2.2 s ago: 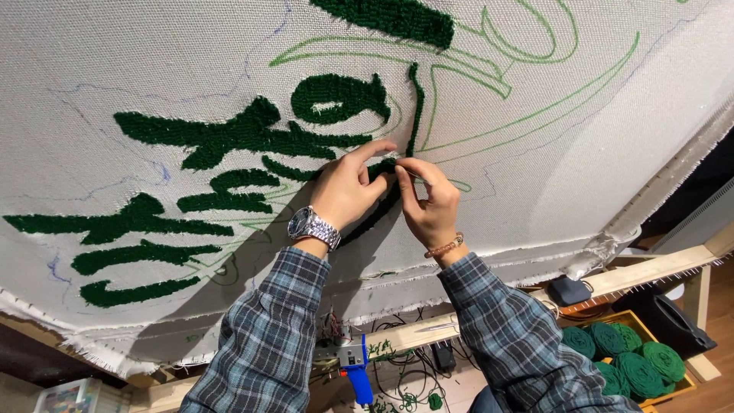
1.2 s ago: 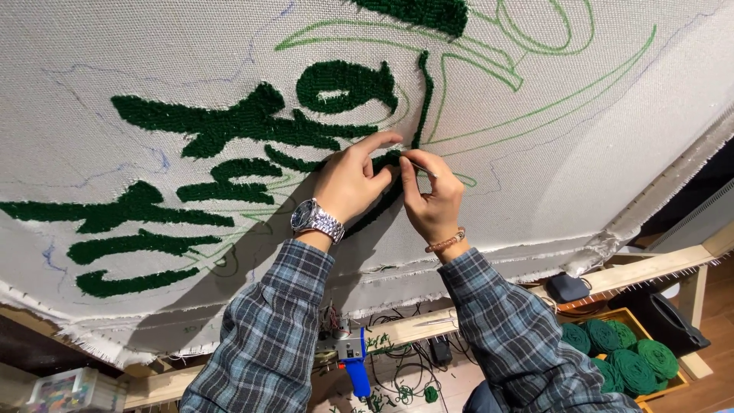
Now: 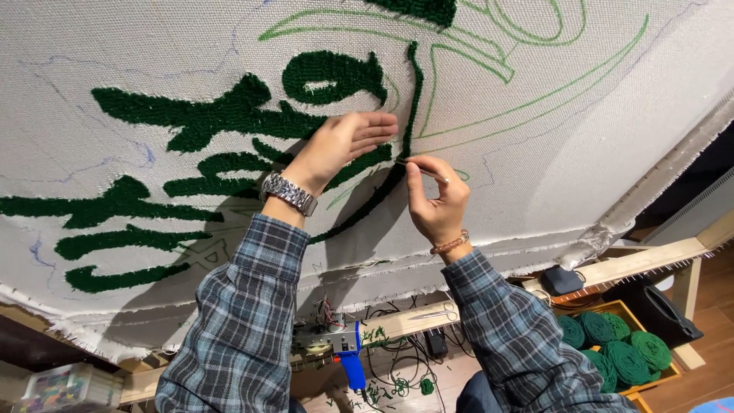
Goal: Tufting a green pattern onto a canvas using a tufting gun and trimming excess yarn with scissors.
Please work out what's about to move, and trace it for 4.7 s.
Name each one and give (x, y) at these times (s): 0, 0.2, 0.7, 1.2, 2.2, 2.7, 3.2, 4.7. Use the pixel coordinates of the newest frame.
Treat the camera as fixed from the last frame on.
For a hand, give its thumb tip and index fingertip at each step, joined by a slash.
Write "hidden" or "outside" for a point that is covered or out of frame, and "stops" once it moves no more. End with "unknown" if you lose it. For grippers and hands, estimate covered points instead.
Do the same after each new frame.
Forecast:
thin metal tweezers: (427, 172) (423, 168) (407, 163) (410, 162) (410, 186) (427, 170) (442, 160) (423, 177)
left hand: (366, 117)/(396, 118) (359, 101)/(403, 110) (355, 95)/(402, 109) (356, 96)/(402, 109) (355, 103)/(401, 108) (361, 106)/(403, 106) (368, 112)/(402, 110) (367, 113)/(406, 111)
right hand: (410, 163)/(408, 159) (406, 162)/(404, 157) (392, 156)/(391, 148) (395, 154)/(395, 148) (387, 180)/(387, 176) (429, 165)/(414, 171) (437, 152)/(415, 157) (405, 169)/(404, 163)

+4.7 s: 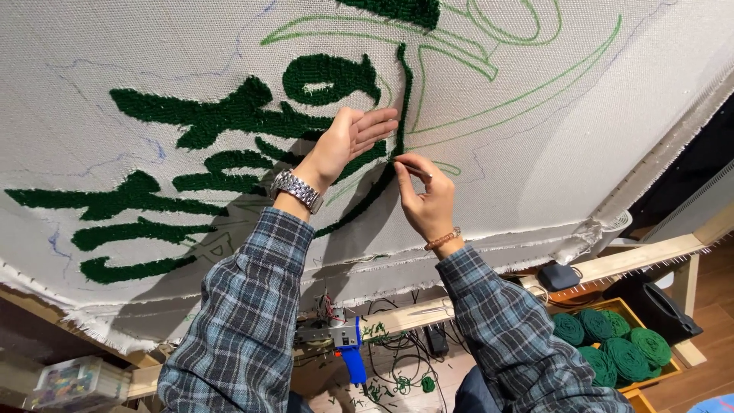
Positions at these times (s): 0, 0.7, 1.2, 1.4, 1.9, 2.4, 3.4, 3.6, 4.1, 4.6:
thin metal tweezers: (414, 170) (411, 167) (408, 164) (409, 162) (413, 170) (422, 160) (396, 190) (391, 191) (430, 234) (434, 308)
left hand: (359, 110)/(397, 108) (358, 109)/(397, 108) (359, 110)/(398, 107) (360, 111)/(397, 108) (359, 110)/(397, 107) (353, 104)/(395, 109) (246, 194)/(281, 184) (243, 215)/(278, 204) (301, 298)/(328, 296) (361, 349)/(368, 349)
right hand: (397, 163)/(396, 158) (400, 160)/(396, 155) (396, 159)/(394, 154) (394, 156)/(391, 151) (398, 164)/(397, 158) (405, 157)/(403, 152) (378, 198)/(398, 202) (379, 192)/(394, 198) (398, 240)/(426, 249) (434, 311)/(430, 305)

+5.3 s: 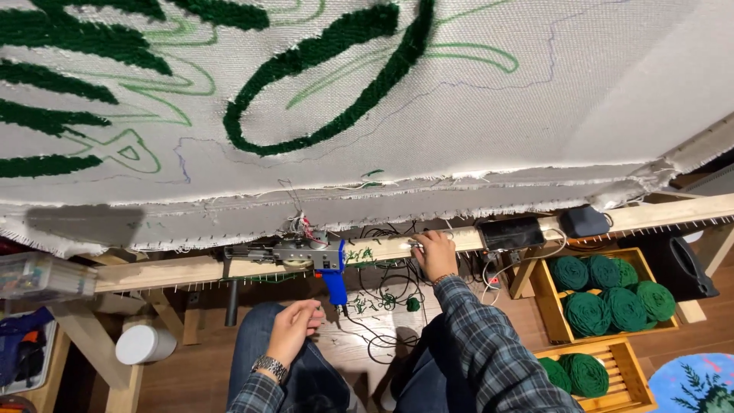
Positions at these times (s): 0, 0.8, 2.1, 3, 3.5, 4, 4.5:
tufting gun with blue handle: (302, 256) (302, 256) (282, 285) (325, 294) (272, 348) (249, 348) (297, 346)
left hand: (311, 305)/(321, 305) (232, 298)/(217, 292) (240, 309)/(237, 318) (251, 278)/(236, 281) (204, 305)/(207, 299) (183, 330)/(178, 330) (233, 335)/(223, 348)
right hand: (414, 249)/(413, 236) (356, 264)/(357, 247) (334, 312)/(344, 282) (383, 279)/(375, 283) (386, 332)/(380, 309) (414, 386)/(380, 353) (344, 400)/(369, 331)

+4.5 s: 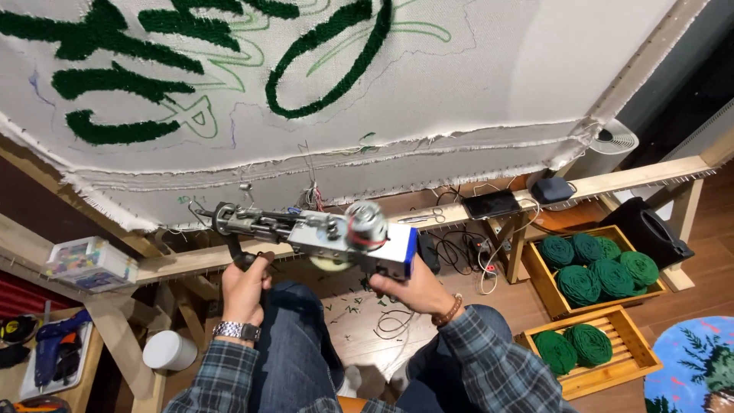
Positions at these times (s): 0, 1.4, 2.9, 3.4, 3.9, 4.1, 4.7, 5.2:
tufting gun with blue handle: (325, 237) (261, 263) (258, 261) (216, 266) (289, 246) (315, 236) (317, 243) (305, 248)
long green yarn strand: hidden (342, 267) (582, 230) (627, 247) (696, 274) hidden hidden hidden
left hand: (272, 255)/(265, 264) (258, 202)/(254, 195) (228, 276)/(224, 276) (186, 292)/(185, 285) (251, 253)/(255, 254) (277, 247)/(276, 245) (277, 267)/(277, 281) (262, 284)/(261, 293)
right hand: (363, 284)/(377, 245) (403, 244)/(410, 244) (615, 229)/(614, 218) unknown

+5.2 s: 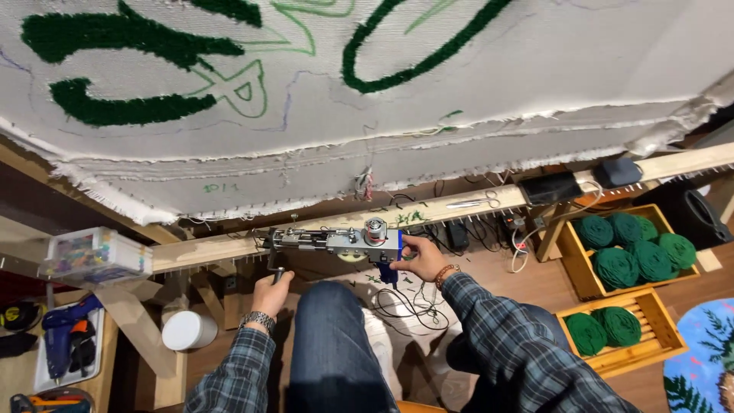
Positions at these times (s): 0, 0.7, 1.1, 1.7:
tufting gun with blue handle: (344, 242) (316, 224) (317, 222) (331, 219)
left hand: (292, 277)/(289, 284) (257, 252)/(261, 257) (258, 258)/(252, 255) (446, 253)/(443, 237)
right hand: (391, 268)/(399, 239) (356, 238)/(367, 225) (356, 237)/(367, 222) (435, 233)/(425, 230)

